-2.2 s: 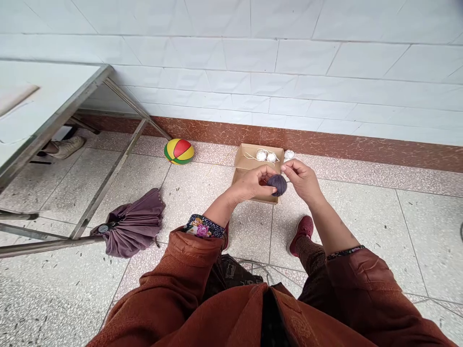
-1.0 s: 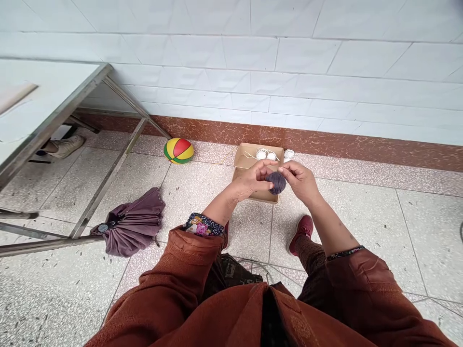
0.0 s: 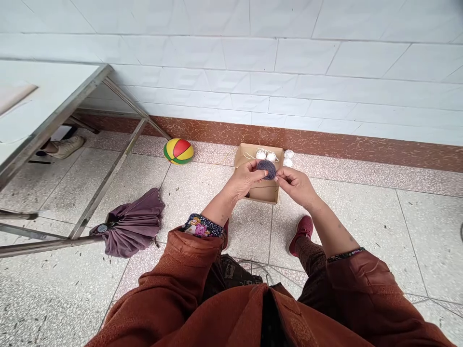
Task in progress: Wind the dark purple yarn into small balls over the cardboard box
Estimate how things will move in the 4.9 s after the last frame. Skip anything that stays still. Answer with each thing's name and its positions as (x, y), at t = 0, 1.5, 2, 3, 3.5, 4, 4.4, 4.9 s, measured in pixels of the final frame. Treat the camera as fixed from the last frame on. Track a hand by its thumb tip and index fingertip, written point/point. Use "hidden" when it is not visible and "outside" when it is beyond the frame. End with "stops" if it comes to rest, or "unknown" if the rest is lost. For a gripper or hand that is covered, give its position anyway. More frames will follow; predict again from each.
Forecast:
large dark purple yarn ball: (266, 170) (276, 190) (281, 184) (272, 174) (275, 183) (266, 174) (269, 172) (276, 181)
left hand: (269, 173)/(268, 167) (280, 195)/(281, 192) (277, 186)/(281, 164) (271, 180)/(272, 161) (274, 192)/(277, 173) (270, 185)/(269, 169) (271, 179)/(270, 164) (274, 190)/(277, 167)
right hand: (272, 178)/(277, 183) (276, 174)/(277, 178) (279, 167)/(281, 171) (274, 173)/(275, 179) (279, 168)/(281, 175) (274, 176)/(274, 181) (274, 177)/(275, 183) (279, 169)/(280, 175)

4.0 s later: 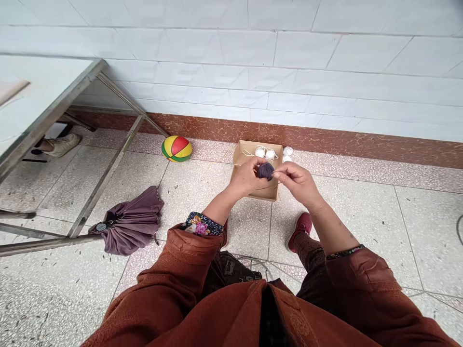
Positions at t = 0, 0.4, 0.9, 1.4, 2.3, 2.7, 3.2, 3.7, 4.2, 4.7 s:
large dark purple yarn ball: (265, 172) (267, 170) (274, 179) (273, 182) (268, 167) (272, 183) (265, 175) (263, 165) (276, 177) (264, 173)
left hand: (268, 183)/(268, 167) (269, 176)/(268, 161) (273, 187)/(275, 164) (273, 190)/(274, 163) (267, 175)/(267, 152) (272, 191)/(276, 162) (269, 183)/(266, 159) (264, 170)/(258, 149) (275, 188)/(280, 161) (270, 182)/(270, 167)
right hand: (272, 174)/(273, 178) (272, 174)/(274, 180) (277, 166)/(279, 173) (275, 170)/(275, 175) (273, 171)/(275, 178) (276, 169)/(277, 175) (271, 174)/(272, 178) (264, 184)/(265, 189) (279, 167)/(278, 173) (270, 175)/(269, 180)

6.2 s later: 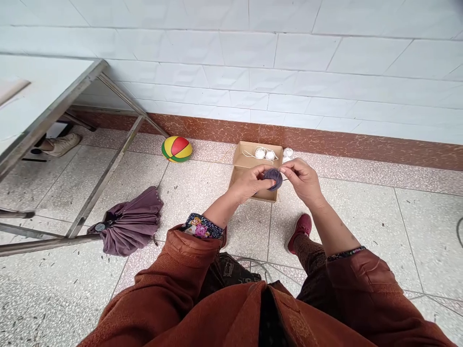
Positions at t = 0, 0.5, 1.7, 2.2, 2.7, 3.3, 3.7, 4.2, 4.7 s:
large dark purple yarn ball: (273, 179) (267, 164) (265, 174) (263, 166) (267, 165) (272, 172) (265, 175) (267, 165) (275, 182)
left hand: (276, 183)/(276, 172) (266, 166)/(264, 160) (269, 181)/(266, 168) (268, 174)/(261, 161) (269, 173)/(262, 158) (273, 181)/(269, 164) (270, 184)/(263, 164) (268, 173)/(264, 157) (274, 191)/(277, 178)
right hand: (279, 167)/(280, 173) (271, 172)/(272, 178) (274, 172)/(273, 177) (264, 184)/(267, 190) (269, 177)/(272, 183) (275, 171)/(277, 177) (269, 180)/(269, 185) (268, 179)/(270, 184) (278, 168)/(279, 173)

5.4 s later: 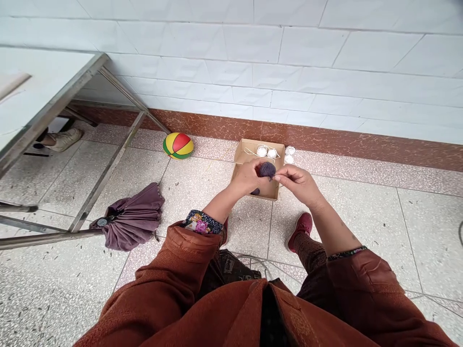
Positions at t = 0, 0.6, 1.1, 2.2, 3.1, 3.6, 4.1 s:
large dark purple yarn ball: (267, 172) (275, 173) (272, 174) (266, 164) (264, 164) (280, 176) (275, 163)
left hand: (272, 183)/(272, 171) (274, 182)/(277, 167) (278, 178)/(278, 169) (271, 167)/(269, 154) (270, 170)/(266, 157) (281, 185)/(281, 163) (280, 170)/(277, 157)
right hand: (273, 177)/(274, 181) (278, 172)/(280, 177) (277, 171)/(279, 177) (270, 179)/(271, 184) (268, 182)/(272, 187) (279, 167)/(280, 172) (286, 166)/(284, 172)

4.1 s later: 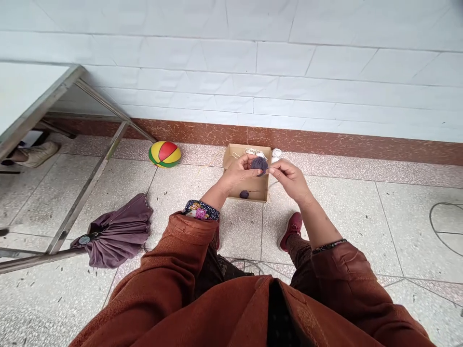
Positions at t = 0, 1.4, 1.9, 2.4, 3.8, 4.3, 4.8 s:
large dark purple yarn ball: (259, 167) (241, 176) (235, 162) (250, 169) (244, 158) (260, 169) (246, 158)
left hand: (263, 173)/(260, 160) (244, 182)/(246, 170) (238, 165)/(235, 156) (252, 174)/(252, 164) (249, 162)/(245, 153) (262, 180)/(264, 163) (253, 163)/(248, 153)
right hand: (267, 169)/(267, 175) (242, 160)/(244, 165) (240, 175)/(243, 179) (252, 153)/(253, 159) (250, 171)/(255, 176) (263, 154)/(265, 160) (253, 171)/(258, 175)

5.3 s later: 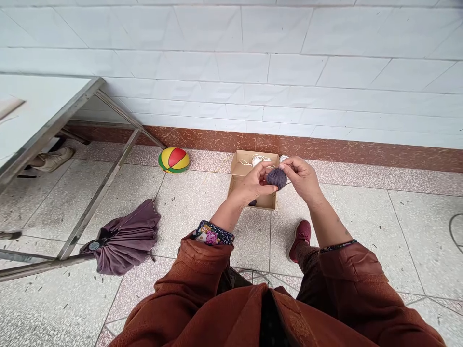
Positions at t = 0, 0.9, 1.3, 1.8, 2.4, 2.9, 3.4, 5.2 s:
large dark purple yarn ball: (276, 178) (275, 181) (264, 168) (268, 173) (267, 173) (274, 173) (263, 165) hidden
left hand: (277, 191)/(277, 167) (276, 192)/(280, 166) (267, 176)/(268, 163) (273, 179)/(274, 163) (273, 178)/(270, 167) (270, 172)/(275, 163) (265, 167)/(262, 161) unknown
right hand: (278, 165)/(280, 170) (275, 166)/(279, 171) (270, 174)/(277, 181) (271, 175)/(274, 181) (271, 177)/(274, 181) (276, 165)/(277, 170) (266, 183)/(269, 187) (268, 177)/(270, 183)

